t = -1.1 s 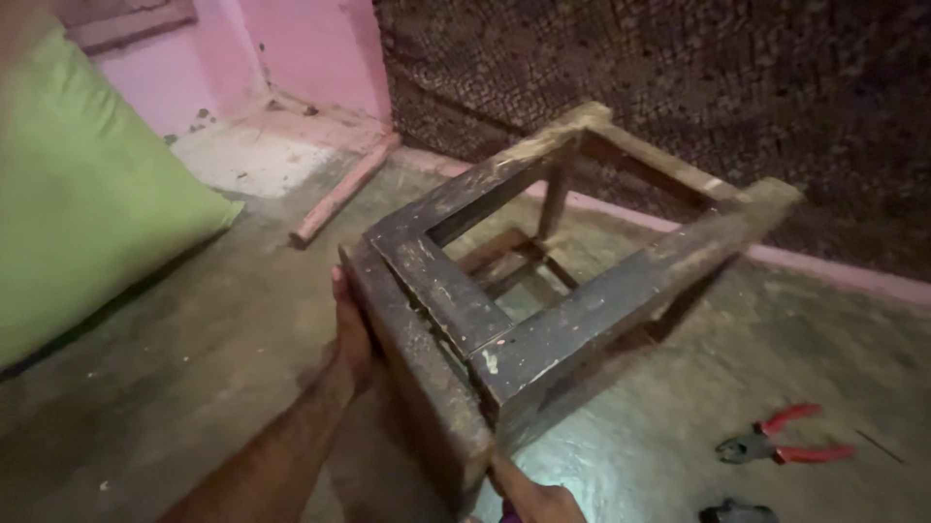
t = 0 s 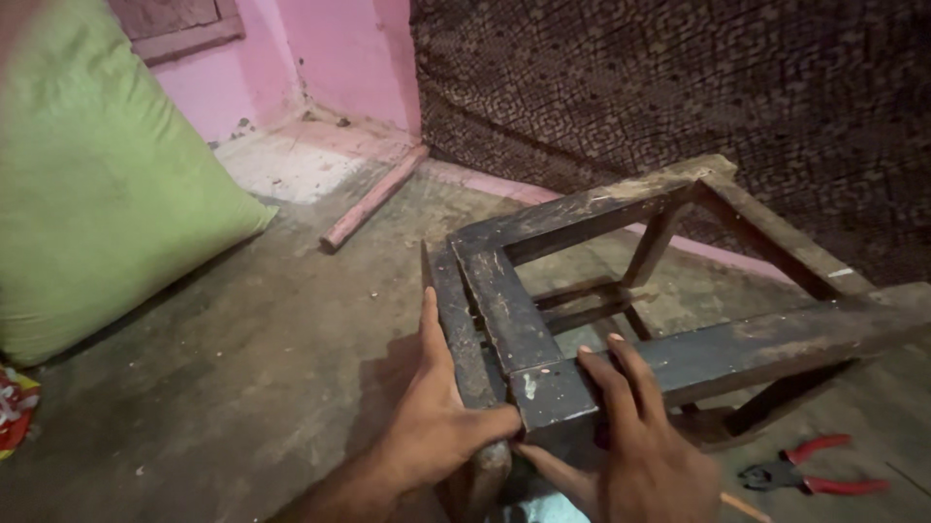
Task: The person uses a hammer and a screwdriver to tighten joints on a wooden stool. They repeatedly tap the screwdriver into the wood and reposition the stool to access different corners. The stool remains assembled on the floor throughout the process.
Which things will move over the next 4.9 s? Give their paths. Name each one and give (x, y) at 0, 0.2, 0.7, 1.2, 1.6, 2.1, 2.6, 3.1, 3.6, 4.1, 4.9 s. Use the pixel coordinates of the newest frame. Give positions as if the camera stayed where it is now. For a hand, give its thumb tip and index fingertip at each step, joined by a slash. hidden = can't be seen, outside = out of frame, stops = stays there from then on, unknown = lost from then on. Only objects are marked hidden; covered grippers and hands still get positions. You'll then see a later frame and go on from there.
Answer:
dark wooden stool: (640, 320) (638, 319) (633, 323) (638, 329) (627, 339) (612, 336) (608, 336) (600, 337) (598, 330) (584, 314) (587, 322)
screwdriver with orange shaft and purple handle: (742, 507) (748, 507) (777, 420) (789, 390) (766, 383) (741, 368) (720, 361) (722, 363) (724, 346) (700, 340) (707, 328)
left hand: (520, 408)/(418, 293) (517, 417)/(427, 299) (395, 384)/(420, 391) (390, 308)/(394, 306) (442, 318)/(443, 312) (410, 375)/(412, 365) (404, 384)/(407, 371) (410, 386)/(415, 374) (433, 398)/(438, 385) (446, 415)/(454, 402) (401, 376)/(414, 365)
right hand: (523, 449)/(594, 341) (531, 453)/(599, 349) (544, 453)/(573, 332) (601, 429)/(611, 385) (590, 452)/(593, 381) (559, 455)/(581, 389) (541, 469)/(576, 394) (543, 480)/(574, 389) (546, 468)/(575, 379) (567, 436)/(563, 386) (579, 453)/(571, 376)

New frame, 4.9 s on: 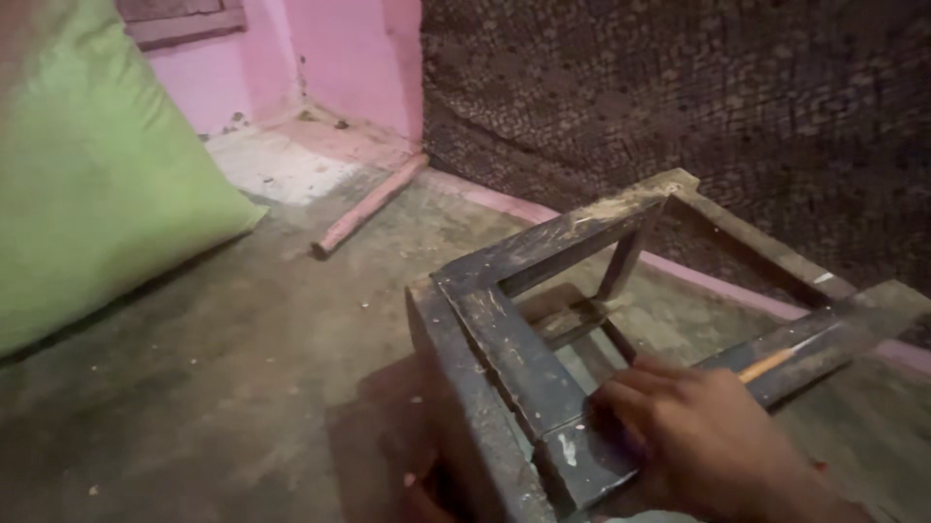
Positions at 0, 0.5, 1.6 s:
dark wooden stool: (618, 356) (632, 338) (634, 332)
screwdriver with orange shaft and purple handle: (756, 369) (771, 388) (773, 451)
left hand: (408, 404)/(421, 392) (384, 303)/(410, 296) (455, 300)/(449, 303)
right hand: (611, 505)/(600, 416) (613, 422)/(594, 390) (566, 357)/(582, 355)

